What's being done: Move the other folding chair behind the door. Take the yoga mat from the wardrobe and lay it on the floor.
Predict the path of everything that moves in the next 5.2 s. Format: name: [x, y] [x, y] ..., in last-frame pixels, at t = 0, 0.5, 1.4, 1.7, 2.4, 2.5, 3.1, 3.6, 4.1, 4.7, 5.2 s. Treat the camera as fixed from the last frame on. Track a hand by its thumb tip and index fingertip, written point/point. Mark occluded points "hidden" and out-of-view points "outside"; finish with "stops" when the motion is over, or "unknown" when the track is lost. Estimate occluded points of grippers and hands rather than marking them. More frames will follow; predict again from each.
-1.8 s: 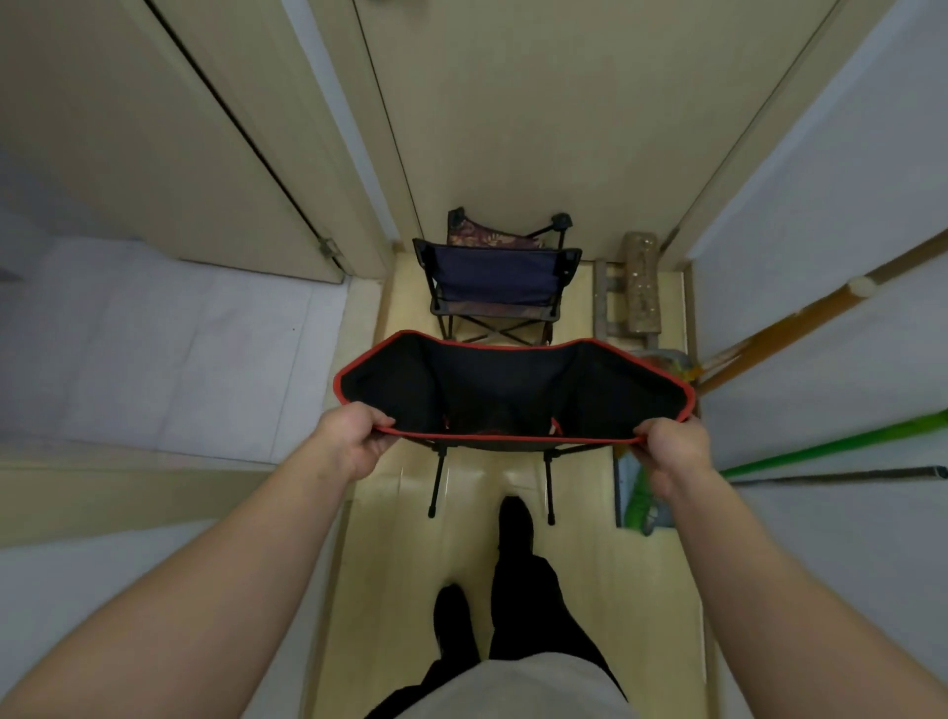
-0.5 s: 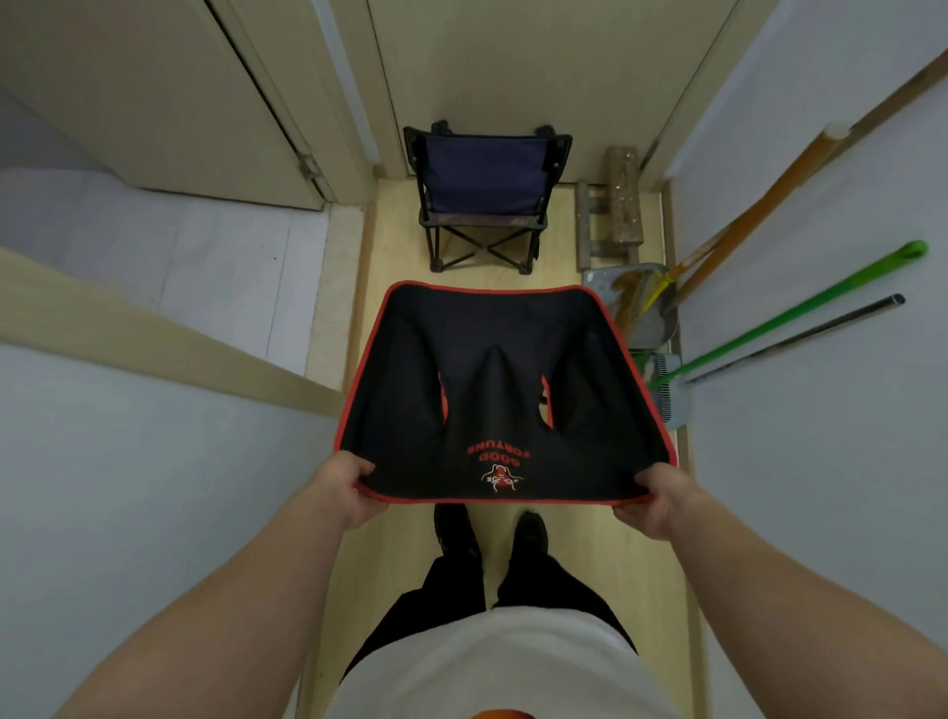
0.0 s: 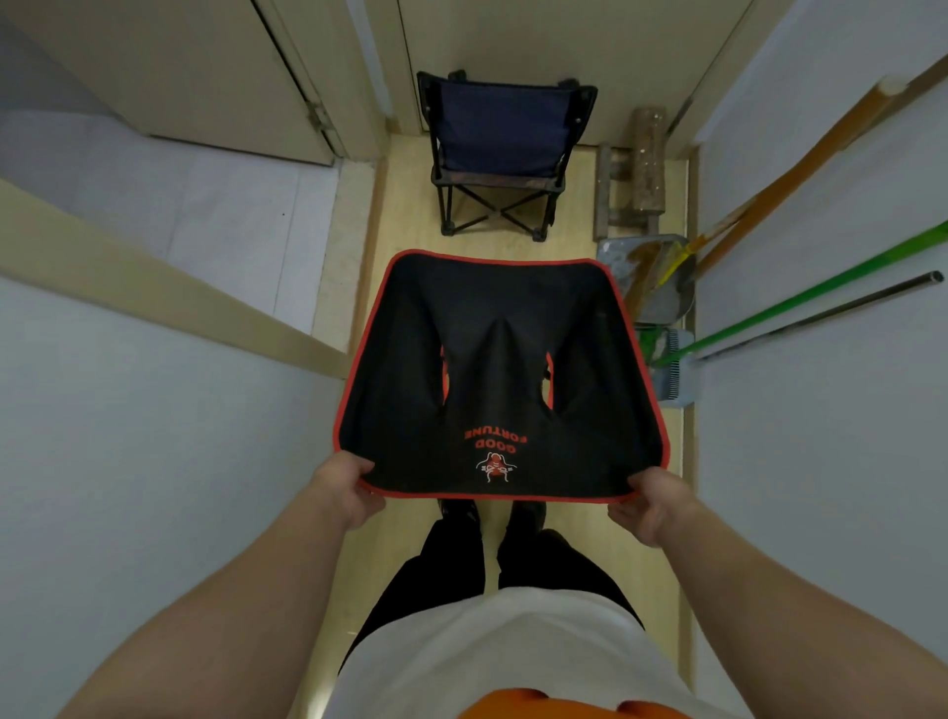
black folding chair with red trim: [499, 374] [490, 318] [506, 238] [507, 234] [480, 280] [480, 280] [480, 280] [480, 280] hidden hidden hidden
left hand: [368, 477]/[372, 461] [383, 390]/[377, 375] [411, 301]/[400, 293] [414, 288]/[406, 282] [310, 177]/[329, 207] [280, 181]/[309, 209] outside unknown
right hand: [627, 485]/[623, 477] [616, 415]/[618, 414] [614, 323]/[626, 327] [607, 314]/[622, 319] [626, 143]/[614, 140] [624, 102]/[608, 104] [337, 609]/[334, 510] unknown

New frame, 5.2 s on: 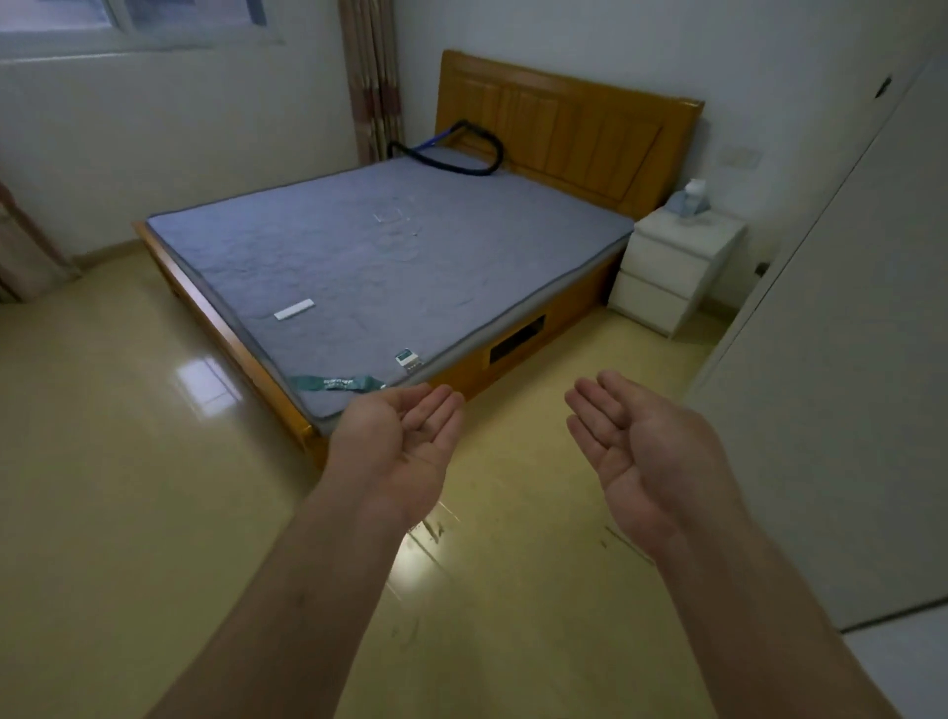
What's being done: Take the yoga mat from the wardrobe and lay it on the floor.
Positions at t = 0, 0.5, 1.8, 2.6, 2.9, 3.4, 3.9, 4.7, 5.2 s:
white wardrobe door with black knob: hidden [841, 4] [841, 4] [841, 4] [841, 4] [877, 16] [854, 18] [812, 26] [792, 24]
left hand: [428, 407]/[442, 399] [521, 220]/[529, 222] [694, 97]/[705, 98] [817, 83]/[833, 80] [830, 67]/[850, 58] [854, 87]/[890, 70] [830, 73]/[847, 70] [768, 77]/[788, 57] [740, 54]/[754, 51]
right hand: [606, 387]/[597, 383] [630, 215]/[626, 225] [751, 100]/[755, 107] [840, 33]/[865, 30] [830, 36]/[861, 19] [818, 71]/[851, 33] [816, 66]/[851, 40] [779, 62]/[774, 66] [738, 53]/[745, 54]

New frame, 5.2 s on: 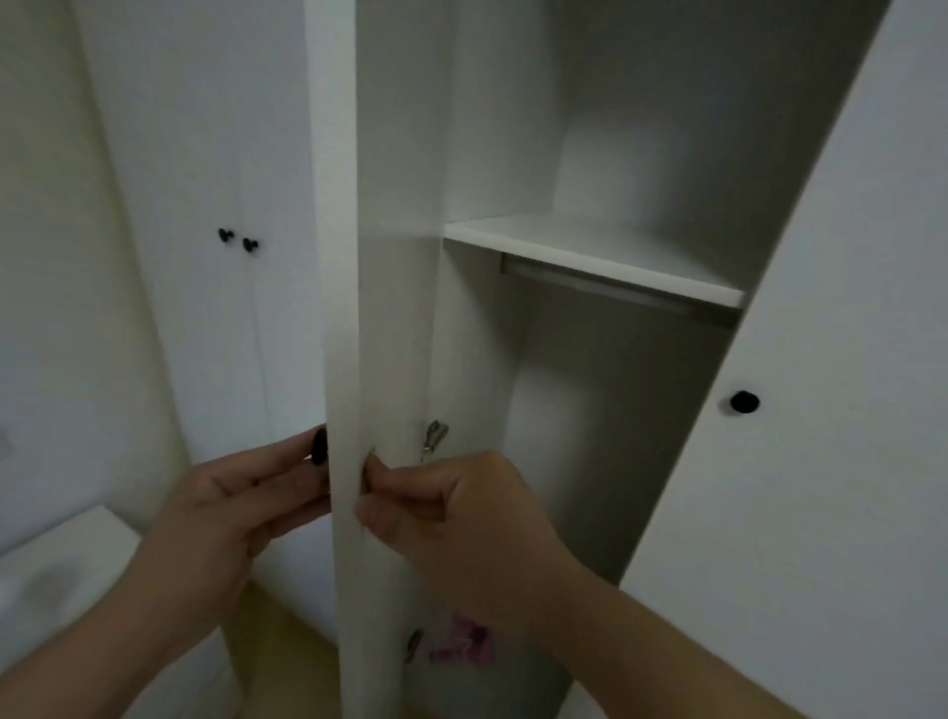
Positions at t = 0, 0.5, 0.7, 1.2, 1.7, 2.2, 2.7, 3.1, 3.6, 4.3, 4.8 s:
white wardrobe door with black knob: [382, 341] [293, 314] [292, 307] [324, 287] stops
white wardrobe door with black knob: [844, 430] [844, 430] [844, 430] [844, 430] [844, 430] outside outside outside outside outside outside
left hand: [319, 483]/[342, 443] [129, 415]/[174, 396] [116, 399]/[160, 388] [351, 420]/[349, 417] [581, 401]/[604, 407] [628, 423]/[652, 429] [736, 431]/[729, 418] [881, 582]/outside outside outside unknown
right hand: [368, 499]/[361, 477] [100, 452]/[158, 389] [86, 431]/[134, 383] [355, 397]/[342, 381] [738, 421]/[738, 404] [755, 391]/[732, 409] [788, 446]/[764, 457] [936, 583]/[914, 587] outside unknown

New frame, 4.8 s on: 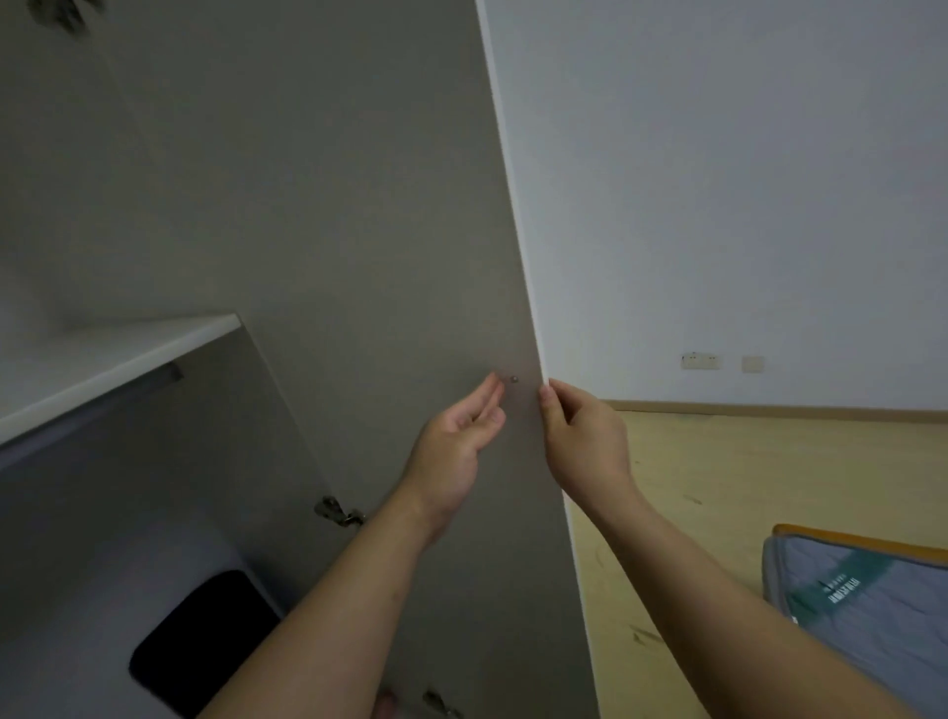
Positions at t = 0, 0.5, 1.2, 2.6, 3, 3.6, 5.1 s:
white wardrobe door with black knob: [400, 348] [379, 522] stops
rolled black yoga mat: [200, 645] [200, 645] [200, 645] [192, 656] outside outside outside
left hand: [496, 412]/[492, 378] outside/[250, 690] outside [152, 682]/[142, 675] outside/[106, 703] outside outside
right hand: [551, 388]/[535, 403] [364, 648]/[357, 616] outside [221, 613]/[228, 601] [201, 675]/[196, 664] outside outside

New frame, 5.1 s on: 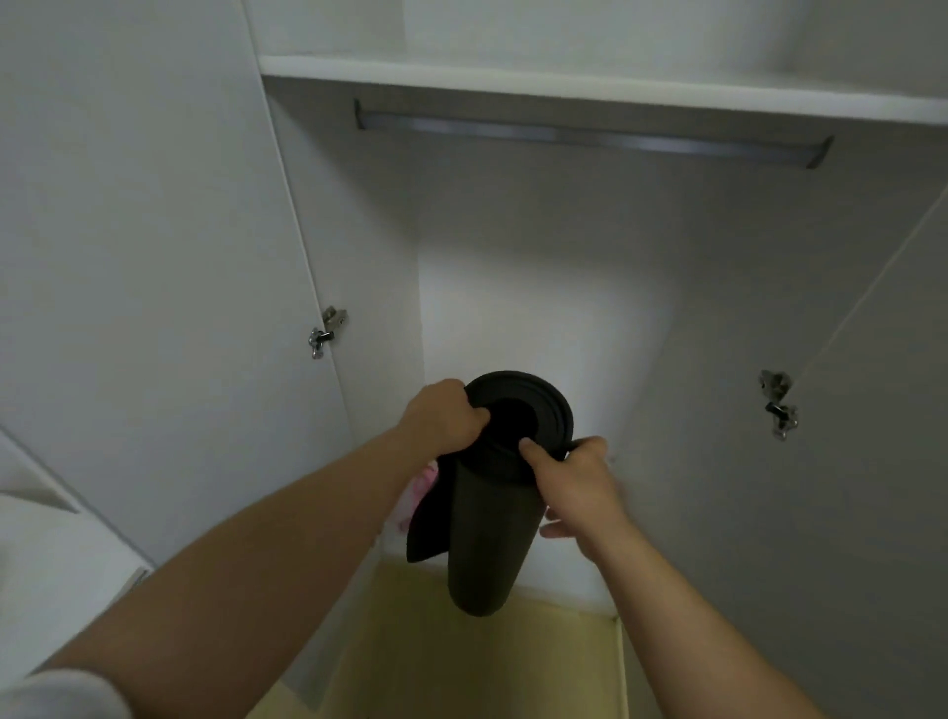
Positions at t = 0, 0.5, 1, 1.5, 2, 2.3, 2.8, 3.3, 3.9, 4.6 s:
white wardrobe door with black knob: [156, 297] [156, 297] [156, 297] [192, 325] [373, 246] [410, 222] [386, 185] [394, 168] [497, 222] [497, 222]
white wardrobe door with black knob: [867, 504] [867, 504] [867, 504] [867, 504] [867, 504] [867, 504] [867, 504] [867, 504] [867, 504] outside
rolled black yoga mat: [499, 482] [465, 554] [366, 620] [377, 625] [511, 593] [544, 572] [529, 523] [525, 527] [637, 631] outside
left hand: [484, 413]/[466, 417] [466, 483]/[461, 420] [118, 444]/outside [80, 399]/[64, 411] [452, 339]/[434, 356] [515, 301]/[506, 314] [521, 279]/[532, 276] [510, 292]/[539, 258] outside outside
right hand: [525, 438]/[567, 449] [476, 488]/[465, 467] [368, 532]/[371, 530] [375, 543]/[372, 524] [516, 517]/[510, 509] [566, 495]/[556, 486] [573, 468]/[562, 451] [576, 481]/[573, 457] [715, 606]/[720, 583] outside

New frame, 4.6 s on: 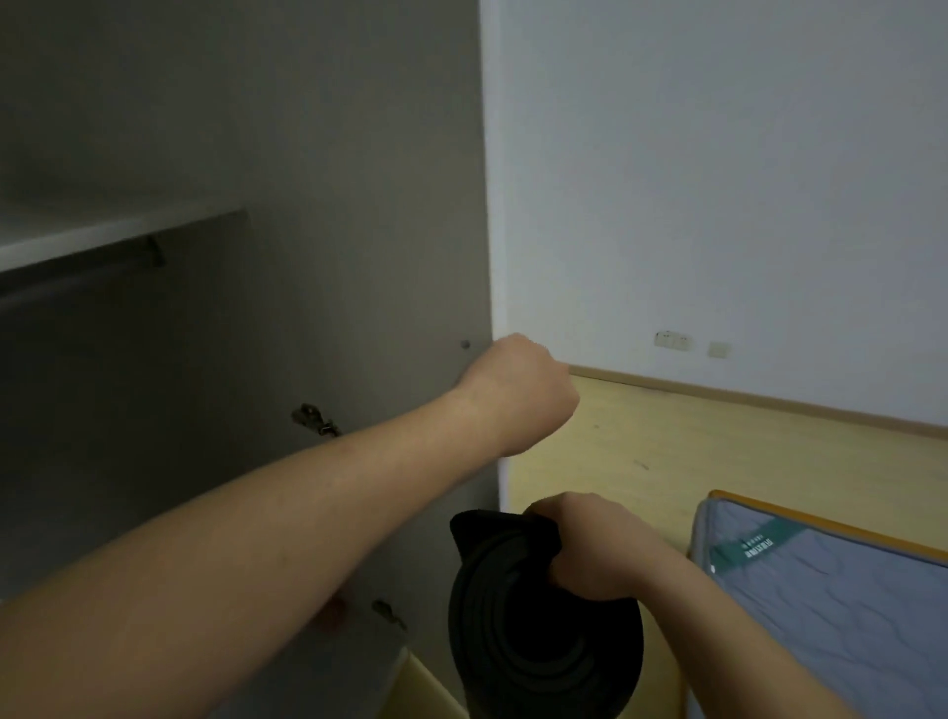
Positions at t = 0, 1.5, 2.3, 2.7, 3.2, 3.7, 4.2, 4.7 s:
white wardrobe door with black knob: [385, 297] [112, 355] hidden hidden hidden hidden hidden hidden
rolled black yoga mat: [544, 630] [362, 606] [556, 409] [625, 332] [734, 298] [870, 293] outside outside
left hand: [509, 390]/[514, 418] [152, 524]/[146, 461] [552, 391]/[550, 374] [630, 319]/[631, 315] [745, 289]/[750, 285] [885, 283]/[893, 283] outside outside
right hand: [549, 559]/[518, 537] [373, 523]/[346, 512] [569, 378]/[561, 374] [645, 317]/[643, 313] [758, 287]/[759, 285] [902, 284]/[904, 285] outside outside

